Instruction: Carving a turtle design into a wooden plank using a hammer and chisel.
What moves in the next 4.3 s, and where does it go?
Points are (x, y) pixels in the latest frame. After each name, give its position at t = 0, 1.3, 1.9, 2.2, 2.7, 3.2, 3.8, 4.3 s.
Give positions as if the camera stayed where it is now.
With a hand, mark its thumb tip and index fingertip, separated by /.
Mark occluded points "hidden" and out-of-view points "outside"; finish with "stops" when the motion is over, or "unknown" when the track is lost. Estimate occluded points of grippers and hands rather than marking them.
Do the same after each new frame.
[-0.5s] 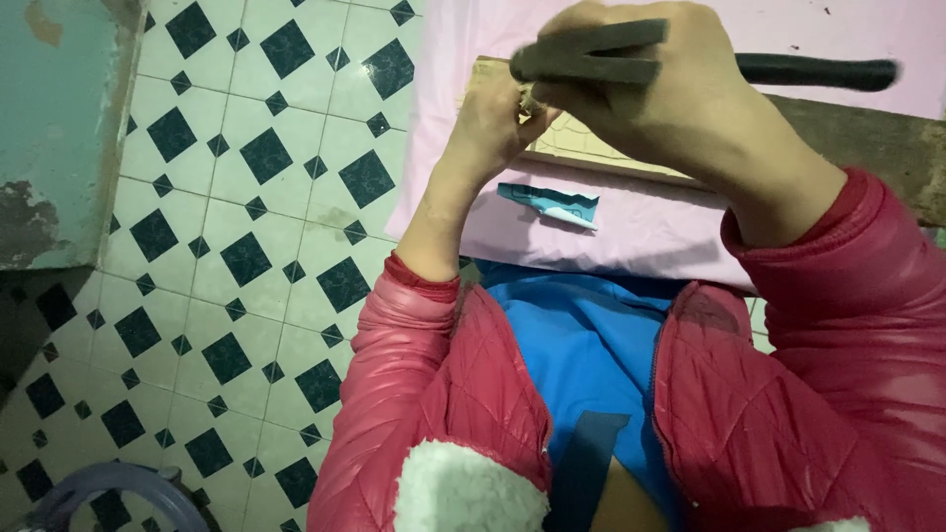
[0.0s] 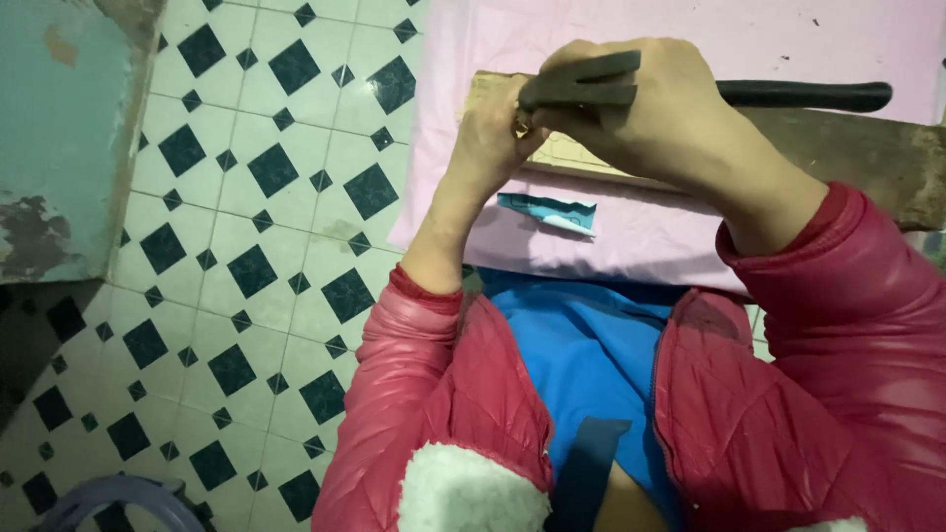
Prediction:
claw hammer with black handle: (594, 81) (603, 85) (601, 84) (608, 73) (608, 78) (596, 68) (609, 86) (613, 96)
left hand: (546, 116)/(536, 105) (557, 121)/(541, 110) (556, 122)/(540, 114) (558, 120)/(543, 103) (557, 124)/(545, 94) (559, 123)/(544, 104) (562, 128)/(541, 122) (564, 131)/(549, 107)
right hand: (536, 112)/(545, 75) (544, 103)/(551, 75) (543, 103)/(548, 77) (546, 95)/(551, 58) (541, 102)/(552, 62) (537, 95)/(547, 69) (541, 102)/(550, 62) (545, 116)/(552, 84)

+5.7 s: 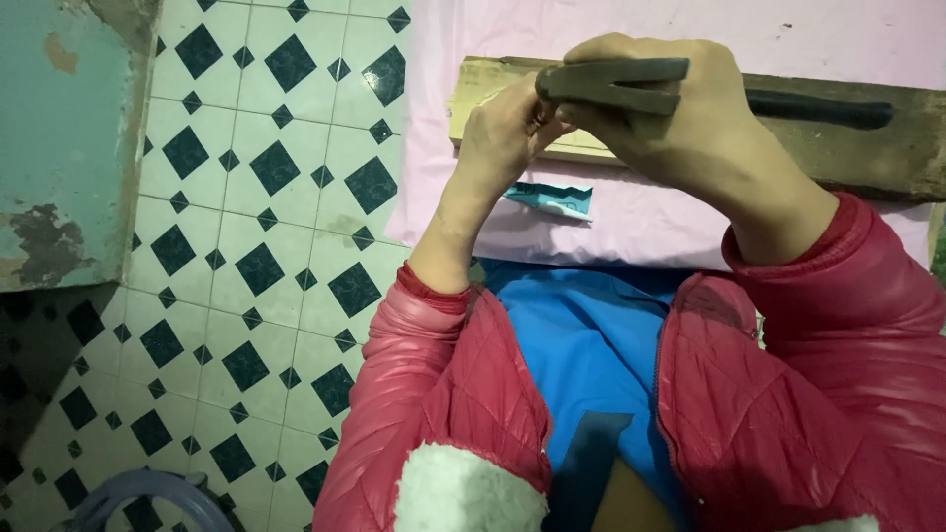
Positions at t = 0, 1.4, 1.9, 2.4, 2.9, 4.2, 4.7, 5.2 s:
claw hammer with black handle: (624, 84) (634, 77) (649, 74) (638, 70) (645, 48) (684, 34) (701, 33) (695, 43)
wooden-handled chisel: (541, 112) (547, 99) (543, 94) (542, 97) (497, 66) (579, 97) (536, 89) (566, 90)
left hand: (575, 121)/(552, 101) (579, 115)/(544, 109) (579, 111)/(542, 108) (573, 106)/(543, 103) (534, 70)/(505, 54) (595, 102)/(570, 103) (568, 101)/(538, 94) (586, 100)/(556, 104)
right hand: (558, 103)/(567, 59) (564, 93)/(576, 63) (574, 93)/(589, 58) (562, 91)/(577, 47) (574, 74)/(580, 53) (620, 51)/(613, 42) (629, 55)/(623, 30) (612, 70)/(612, 33)

